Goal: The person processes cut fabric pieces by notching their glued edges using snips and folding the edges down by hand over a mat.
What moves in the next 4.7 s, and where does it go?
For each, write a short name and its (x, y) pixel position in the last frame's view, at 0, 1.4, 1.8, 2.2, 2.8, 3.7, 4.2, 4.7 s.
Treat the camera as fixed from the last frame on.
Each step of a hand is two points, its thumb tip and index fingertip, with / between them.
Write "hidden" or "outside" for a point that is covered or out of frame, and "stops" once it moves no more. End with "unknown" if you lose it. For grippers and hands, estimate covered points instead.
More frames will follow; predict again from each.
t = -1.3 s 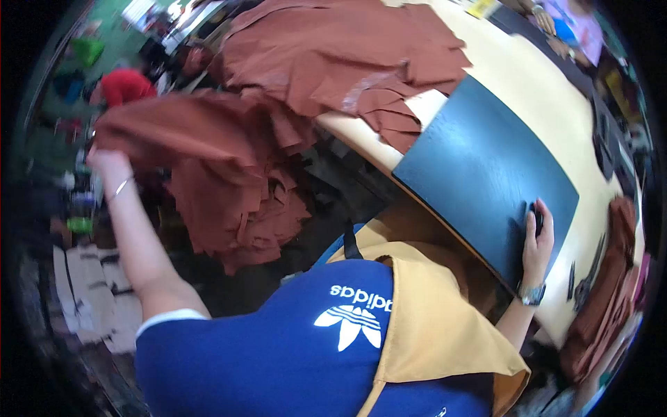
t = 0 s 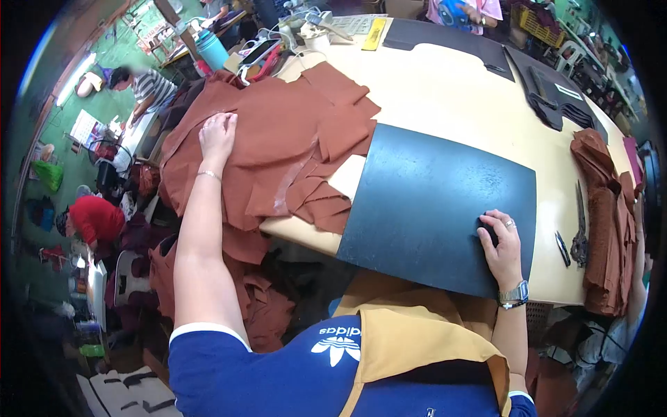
rust-brown fabric piece: (271, 141) (450, 152) (455, 189) (472, 161) (457, 151) (469, 146) (473, 142) (473, 141)
small black thread snips: (563, 248) (563, 248) (563, 248) (560, 242) (489, 239) (473, 221) (463, 199) (462, 201)
left hand: (233, 117)/(229, 116) (440, 204)/(452, 174) (422, 268)/(415, 233) (468, 193)/(471, 155) (396, 246)/(384, 222) (429, 198)/(433, 197) stops
right hand: (482, 231)/(486, 219) (519, 232)/(526, 211) (566, 271)/(577, 257) (561, 252)/(566, 246) (482, 245)/(488, 241) (480, 202)/(461, 211) (471, 187)/(453, 197) (470, 189)/(455, 203)

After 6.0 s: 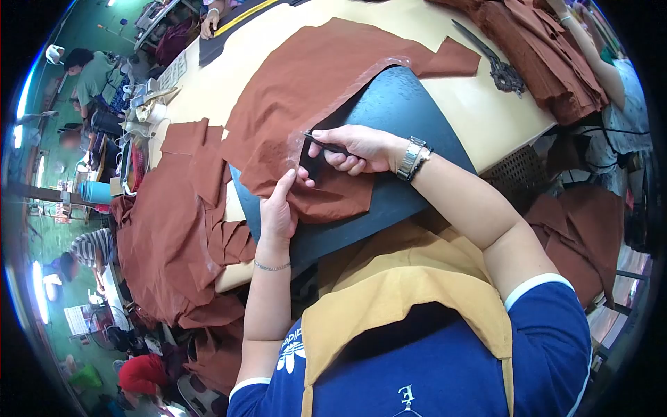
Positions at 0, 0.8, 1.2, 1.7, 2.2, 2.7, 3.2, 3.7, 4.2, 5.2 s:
rust-brown fabric piece: (302, 83) (303, 126) (285, 137) (271, 132) (267, 132) (265, 133) (265, 134) (266, 135) (265, 131) (323, 192)
small black thread snips: (328, 145) (347, 121) (321, 125) (393, 125) (377, 116) (376, 117) (373, 118) (373, 119) (427, 111) (488, 90)
left hand: (289, 171)/(292, 165) (277, 252)/(263, 234) (282, 182)/(278, 166) (340, 121)/(338, 119) (339, 120)/(336, 118) (338, 120)/(335, 118) (338, 120)/(335, 119) (338, 119)/(335, 117) (340, 125)/(333, 114) (321, 200)/(288, 154)
right hand: (318, 132)/(318, 155) (337, 142)/(345, 118) (323, 130)/(320, 112) (394, 105)/(383, 124) (379, 99)/(367, 116) (378, 102)/(368, 119) (376, 104)/(366, 122) (375, 105)/(366, 122) (424, 86)/(415, 94) (445, 131)/(433, 117)

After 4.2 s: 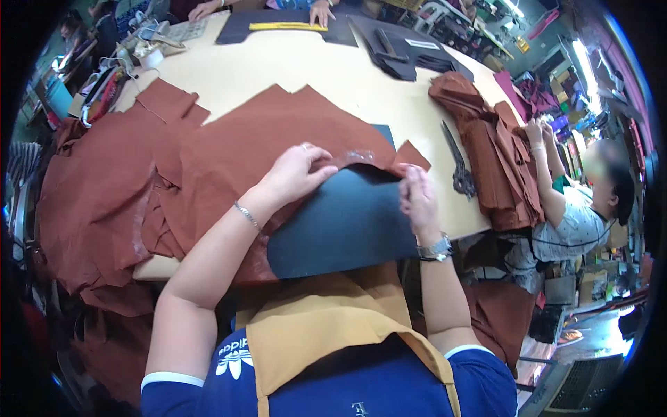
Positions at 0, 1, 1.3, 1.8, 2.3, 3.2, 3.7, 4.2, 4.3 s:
rust-brown fabric piece: (261, 141) (288, 222) (301, 248) (306, 228) (302, 229) (297, 229) (295, 226) stops
small black thread snips: (406, 190) (442, 182) stops
left hand: (331, 170)/(326, 157) (282, 228)/(268, 173) (339, 228)/(340, 186) (365, 211)/(356, 189) (336, 185)/(342, 183) (324, 178)/(335, 181) (315, 168)/(325, 172) (315, 166)/(324, 168) (316, 166)/(324, 165)
right hand: (411, 169)/(398, 171) (406, 208)/(400, 194) (435, 186)/(431, 174) (374, 195)/(367, 183) (379, 197)/(370, 190) (365, 204)/(355, 186) (364, 204)/(354, 186) (356, 195)/(337, 175) (366, 202)/(352, 185)

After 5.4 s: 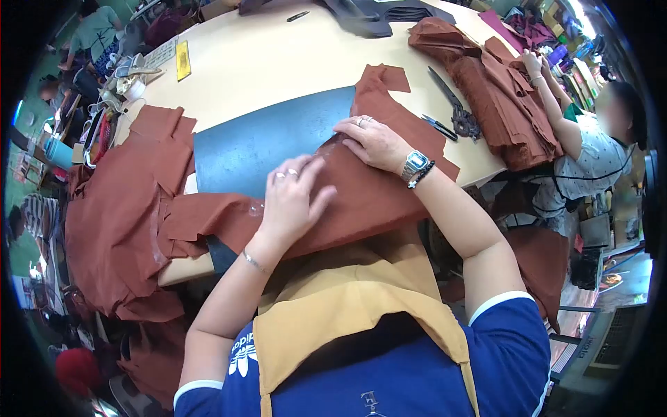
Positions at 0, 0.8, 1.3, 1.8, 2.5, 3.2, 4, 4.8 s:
rust-brown fabric piece: (354, 193) (351, 204) (334, 216) (319, 217) (321, 216) (317, 212) (308, 211) (332, 201)
left hand: (330, 193)/(320, 161) (304, 181)/(305, 171) (298, 191)/(300, 182) (284, 207)/(286, 198) (259, 212)/(264, 209) (243, 211)/(257, 207) (232, 208)/(239, 205) (237, 240)/(233, 234)
right hand: (348, 141)/(339, 128) (336, 197)/(323, 150) (322, 198)/(317, 163) (310, 231)/(301, 185) (303, 238)/(289, 197) (290, 250)/(274, 201) (272, 245)/(258, 202) outside

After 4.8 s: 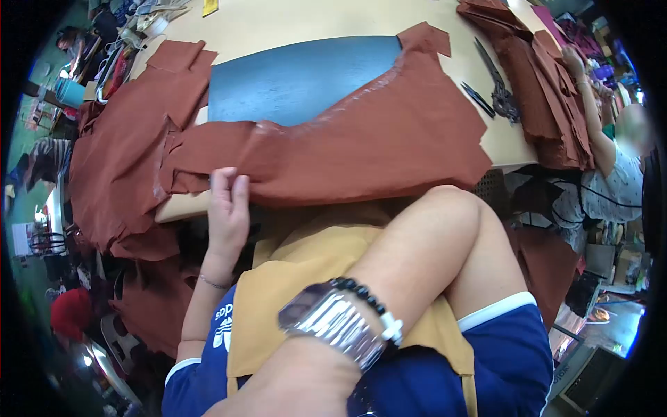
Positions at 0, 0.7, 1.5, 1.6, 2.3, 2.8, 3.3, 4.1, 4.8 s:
rust-brown fabric piece: (354, 151) (100, 241) (154, 311) (153, 310) (139, 301) stops
rust-brown fabric piece: (125, 146) (125, 146) (125, 146) (125, 146) (124, 143) (133, 135) (135, 124) (312, 64) (332, 40)
left hand: (243, 179)/(239, 172) (69, 343)/(68, 335) (178, 263)/(169, 263) (162, 265)/(159, 266) (154, 109)/(154, 130) (171, 93)/(165, 94) (138, 47)/(134, 49) (195, 111)/(190, 98) (234, 94)/(219, 93)
right hand: outside (141, 321)/(191, 368) (361, 81)/(336, 98) (361, 79)/(336, 98) (360, 76)/(332, 96) (352, 80)/(327, 103) (355, 77)/(327, 103) (361, 104)/(381, 75) (478, 98)/(480, 91)

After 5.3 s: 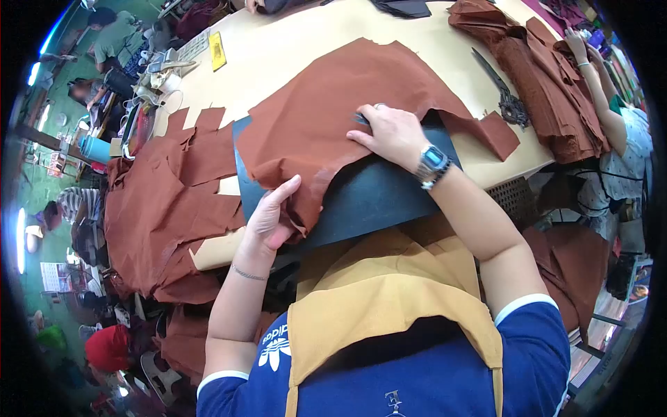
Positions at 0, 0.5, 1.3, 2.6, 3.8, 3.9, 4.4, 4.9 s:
rust-brown fabric piece: (333, 104) (327, 87) (334, 85) (336, 86) (319, 108) (322, 109) (311, 98) (298, 100)
small black thread snips: (363, 120) (356, 121) (360, 148) (355, 142) (451, 110) (449, 117) (485, 104) (387, 119)
left hand: (297, 178)/(305, 171) (294, 150)/(302, 137) (303, 146)/(308, 137) (305, 148)/(305, 134) (227, 187)/(187, 164) (265, 153)/(255, 116) (307, 132)/(300, 111) (339, 112)/(337, 110)
right hand: (352, 131)/(364, 112) (341, 122)/(341, 122) (350, 126)/(339, 148) (348, 125)/(338, 145) (436, 128)/(446, 105) (442, 132)/(446, 111) (480, 87)/(464, 99) (386, 106)/(371, 117)

